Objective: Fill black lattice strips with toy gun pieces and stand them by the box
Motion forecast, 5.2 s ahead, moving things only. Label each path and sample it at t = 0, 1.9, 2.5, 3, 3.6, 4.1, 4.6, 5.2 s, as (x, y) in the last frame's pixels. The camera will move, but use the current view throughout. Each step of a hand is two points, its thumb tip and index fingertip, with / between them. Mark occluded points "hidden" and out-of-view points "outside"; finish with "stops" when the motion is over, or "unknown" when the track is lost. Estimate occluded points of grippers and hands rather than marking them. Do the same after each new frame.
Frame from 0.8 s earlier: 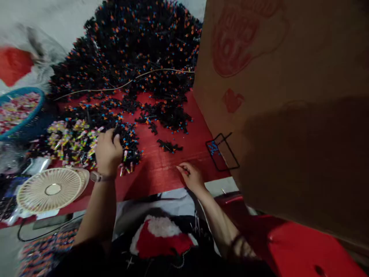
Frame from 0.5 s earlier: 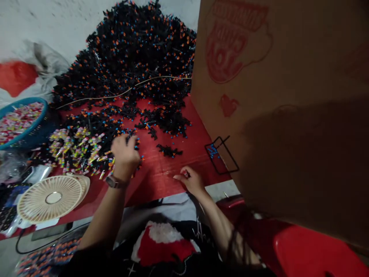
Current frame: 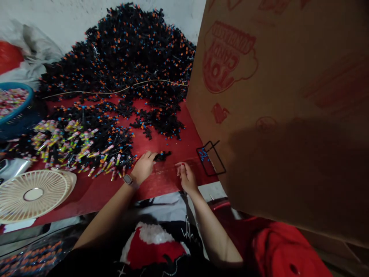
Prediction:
black toy gun: (161, 156) (127, 200) (118, 197) (84, 168) (105, 178) (108, 185) (103, 206) (127, 181)
right hand: (182, 165)/(175, 166) (146, 199)/(138, 199) (138, 197)/(130, 196) (151, 166)/(149, 155) (174, 151)/(169, 149) (170, 169)/(169, 166) (122, 209)/(123, 206) (131, 191)/(140, 186)

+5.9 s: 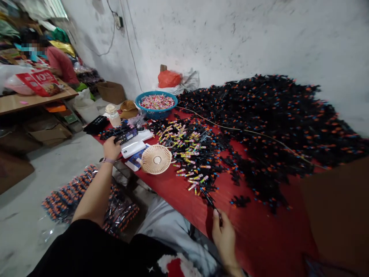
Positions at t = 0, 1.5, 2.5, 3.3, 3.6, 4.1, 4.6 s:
black lattice strip: (126, 135) (193, 195) (199, 211) (205, 223) (202, 223) (206, 221) (206, 228)
black toy gun: (210, 202) (230, 201) (224, 204) hidden hidden hidden hidden
black toy gun: hidden hidden hidden hidden hidden (227, 183) (222, 210)
left hand: (121, 141)/(120, 141) (189, 223)/(199, 219) (186, 196)/(185, 197) (204, 201)/(203, 196) (194, 201)/(191, 192) (196, 196)/(197, 193) (201, 197)/(198, 199)
right hand: (216, 212)/(213, 211) (241, 213)/(236, 209) (212, 198)/(209, 197) unknown

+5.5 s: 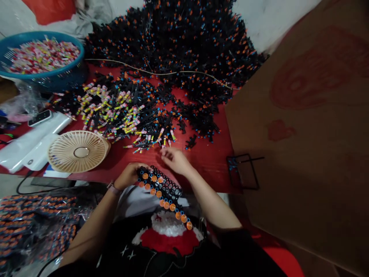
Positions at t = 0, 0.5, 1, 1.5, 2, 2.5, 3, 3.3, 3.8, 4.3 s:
black toy gun: (191, 142) (189, 146) (175, 170) (162, 179) hidden hidden hidden hidden hidden hidden
black toy gun: hidden hidden hidden hidden hidden (184, 150) (165, 184) hidden hidden hidden
black toy gun: hidden hidden hidden hidden hidden hidden hidden (163, 146) (176, 157) (175, 162)
right hand: (159, 156)/(159, 155) (176, 158)/(182, 158) (160, 174)/(158, 173) (161, 177)/(158, 178) (160, 168)/(158, 168) (164, 159)/(167, 159) (164, 180)/(160, 182) (161, 153)/(157, 149) (180, 150)/(172, 147) (179, 176)/(185, 177)

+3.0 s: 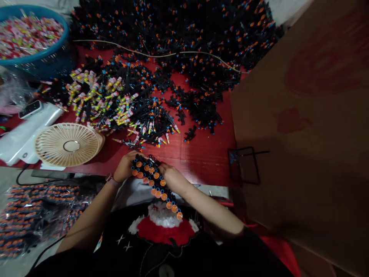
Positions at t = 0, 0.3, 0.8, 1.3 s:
black lattice strip: (156, 183) (158, 178) stops
black toy gun: hidden (160, 141) (173, 151) (173, 156)
right hand: (161, 175)/(157, 177) (157, 148)/(153, 144) (178, 144)/(169, 141) (176, 171)/(182, 172)

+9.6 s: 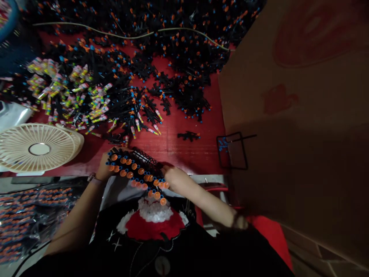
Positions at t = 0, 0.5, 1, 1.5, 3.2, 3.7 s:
black lattice strip: (137, 167) (139, 174) (140, 181) (142, 188) (143, 189) (140, 187)
black toy gun: (146, 126) (150, 127) (162, 149) (135, 158) hidden hidden
right hand: (165, 179)/(160, 179) (154, 131)/(154, 132) (146, 155)/(148, 152) (142, 159)/(135, 161) (142, 163)/(136, 164) (163, 144)/(161, 147)

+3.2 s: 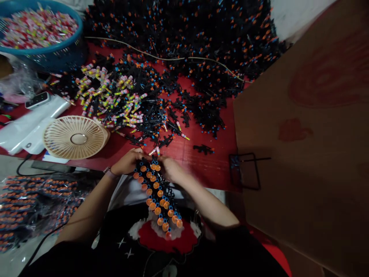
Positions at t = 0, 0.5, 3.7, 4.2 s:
black lattice strip: (157, 191) (156, 188) (140, 187) (140, 189)
black toy gun: (164, 142) (164, 142) (164, 142) (165, 155)
left hand: (147, 164)/(144, 166) (148, 165)/(143, 166) (127, 176)/(127, 170) (131, 170)/(128, 169)
right hand: (159, 166)/(154, 166) (180, 151)/(178, 153) (137, 140)/(138, 131) (175, 148)/(169, 147)

